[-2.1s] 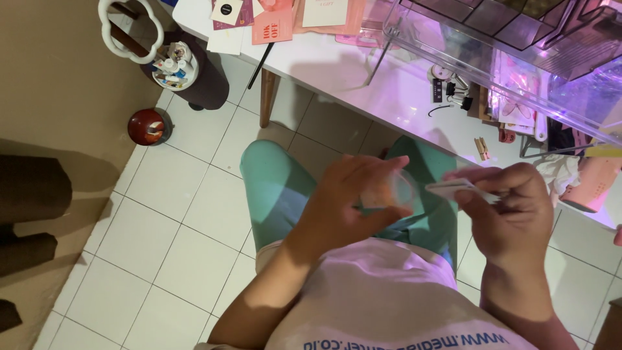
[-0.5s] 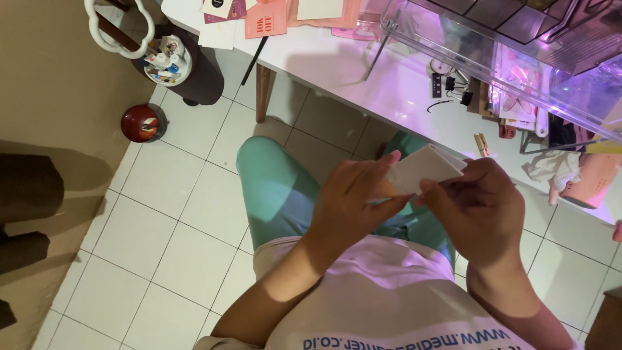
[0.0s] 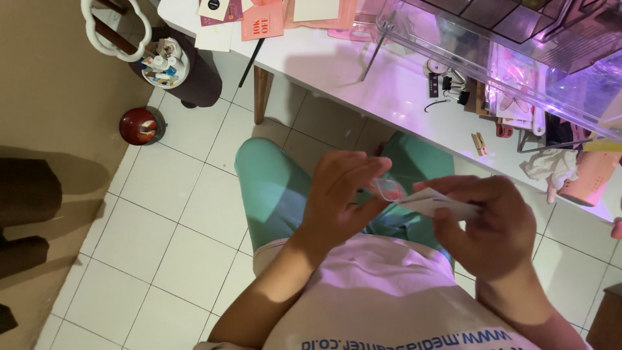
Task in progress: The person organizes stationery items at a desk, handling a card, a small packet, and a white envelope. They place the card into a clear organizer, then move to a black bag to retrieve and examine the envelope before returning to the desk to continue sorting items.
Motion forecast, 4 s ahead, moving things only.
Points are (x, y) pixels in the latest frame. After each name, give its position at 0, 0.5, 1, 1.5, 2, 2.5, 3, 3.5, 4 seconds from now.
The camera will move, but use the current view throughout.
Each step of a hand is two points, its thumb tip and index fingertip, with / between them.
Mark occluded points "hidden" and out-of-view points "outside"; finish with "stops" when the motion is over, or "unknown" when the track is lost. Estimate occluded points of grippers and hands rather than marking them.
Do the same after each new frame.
small clear zip bag with yellow and peach card: (386, 190) (393, 191) (393, 190) (392, 195) (388, 165) (380, 158) (386, 171) (379, 178) (386, 185)
small white folded paper: (439, 204) (432, 201) (439, 194) (439, 195) (439, 189) (434, 195) (437, 190) (434, 190) (421, 186)
left hand: (394, 196)/(384, 166) (401, 197)/(401, 167) (403, 200)/(395, 174) (403, 199)/(401, 175) (425, 216)/(392, 177) (401, 175)/(393, 180) (404, 182)/(397, 189) (380, 180)/(366, 158) (388, 184)/(383, 169)
right hand: (437, 206)/(438, 190) (423, 204)/(420, 189) (427, 193)/(431, 183) (422, 193)/(428, 181) (425, 188)/(432, 179) (417, 189)/(418, 180) (420, 180)/(430, 175) (422, 189)/(437, 176) (434, 189)/(451, 168)

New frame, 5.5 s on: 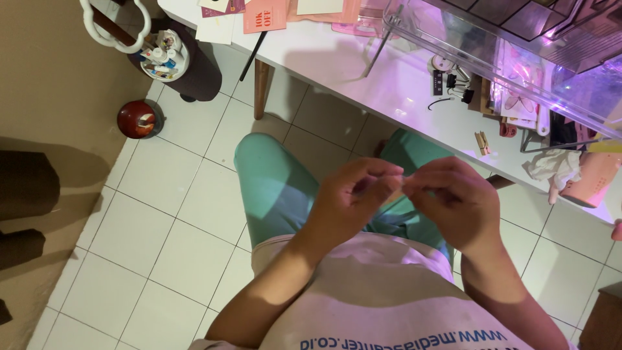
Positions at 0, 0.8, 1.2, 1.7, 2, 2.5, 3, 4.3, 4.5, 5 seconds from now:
small clear zip bag with yellow and peach card: (395, 191) (382, 198) (379, 202) (383, 191) (387, 190) (396, 195) (405, 203) (416, 182) (423, 185) (422, 192)
left hand: (395, 185)/(394, 176) (385, 170)/(388, 172) (386, 169)/(388, 172) (398, 172)/(391, 158) (390, 171)/(386, 163) (389, 173)/(386, 168) (405, 191)/(400, 186) (418, 197)/(401, 173) (429, 196)/(387, 207) (430, 197)/(407, 206)
right hand: (409, 186)/(410, 183) (396, 193)/(399, 182) (392, 194)/(392, 183) (403, 181)/(409, 162) (411, 178)/(415, 173) (420, 174)/(419, 170) (412, 186)/(412, 182) (442, 177)/(443, 174) (431, 189)/(434, 169) (435, 183)/(431, 175)

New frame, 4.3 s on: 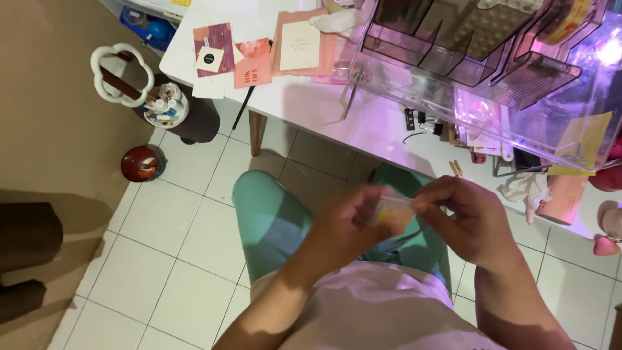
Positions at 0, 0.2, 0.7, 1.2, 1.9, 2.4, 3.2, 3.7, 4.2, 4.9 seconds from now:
small clear zip bag with yellow and peach card: (394, 213) (400, 216) (399, 222) outside (472, 3) (463, 21) (445, 20) (445, 20) (445, 20) hidden
left hand: (395, 227)/(380, 206) (406, 225)/(370, 238) (407, 226)/(389, 236) (370, 223)/(372, 215) (336, 225)/(344, 221) (329, 226)/(337, 222) (323, 228)/(331, 223) (349, 234)/(361, 214) (388, 228)/(391, 159) (272, 91)/(242, 62)
right hand: (419, 206)/(420, 203) (411, 218)/(411, 199) (411, 213)/(407, 205) (618, 10)/outside outside outside outside (349, 269)/(333, 221) (423, 177)/(356, 155) (435, 178)/(412, 177)

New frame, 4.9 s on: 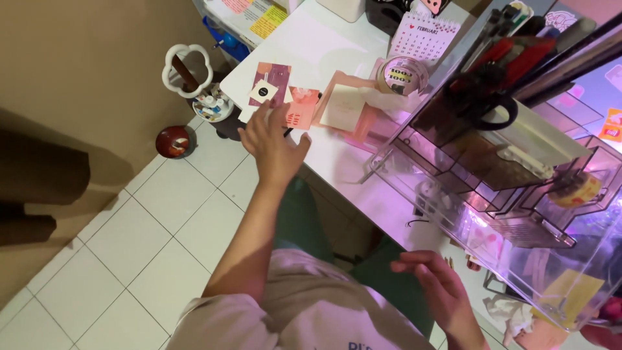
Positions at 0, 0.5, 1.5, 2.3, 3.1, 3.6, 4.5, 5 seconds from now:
pink 10K OFF coupon: (302, 108) (303, 104) (294, 67) stops
purple patterned card: (271, 83) (271, 83) (271, 83) (258, 82) (261, 88) stops
white tag with black circle: (263, 91) (263, 91) (263, 91) (257, 77) stops
white-backed photo strips: (249, 114) (242, 108) (228, 96) (241, 100) (314, 219) (297, 238) (288, 225) (369, 255)
left hand: (304, 137)/(286, 106) (302, 125)/(301, 125) (246, 91)/(229, 89) (236, 101)/(234, 104) (299, 250)/(298, 233) (289, 194)/(284, 151) (307, 210)/(316, 211) (367, 273)/(356, 294)
right hand: (422, 268)/(402, 257) (403, 271)/(389, 265) (358, 263)/(348, 259) (359, 266)/(350, 260) (310, 225)/(312, 209) (295, 238)/(292, 231) (318, 244)/(330, 222) (346, 275)/(358, 255)

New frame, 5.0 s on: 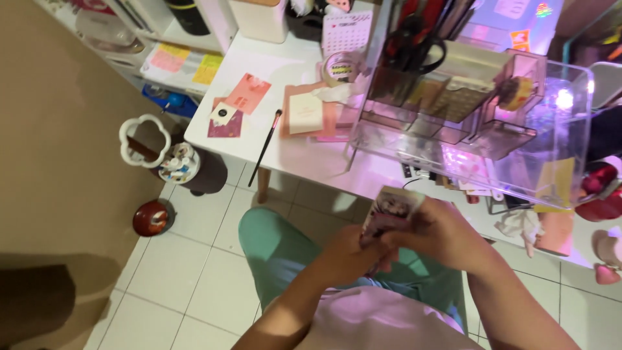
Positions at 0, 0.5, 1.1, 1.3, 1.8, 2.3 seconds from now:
white-backed photo strips: (387, 222) (439, 138) (521, 7) (516, 10) (499, 16) (513, 30)
left hand: (392, 238)/(391, 262) (412, 235)/(406, 258) (372, 235)/(370, 250) stops

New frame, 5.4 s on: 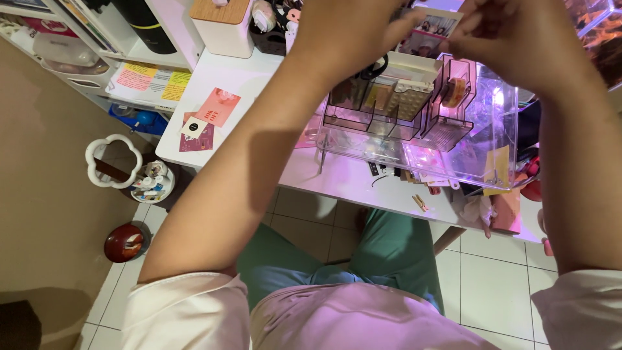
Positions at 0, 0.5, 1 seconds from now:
right hand: (446, 46)/(463, 27) (454, 43)/(455, 37) (453, 46)/(461, 43)

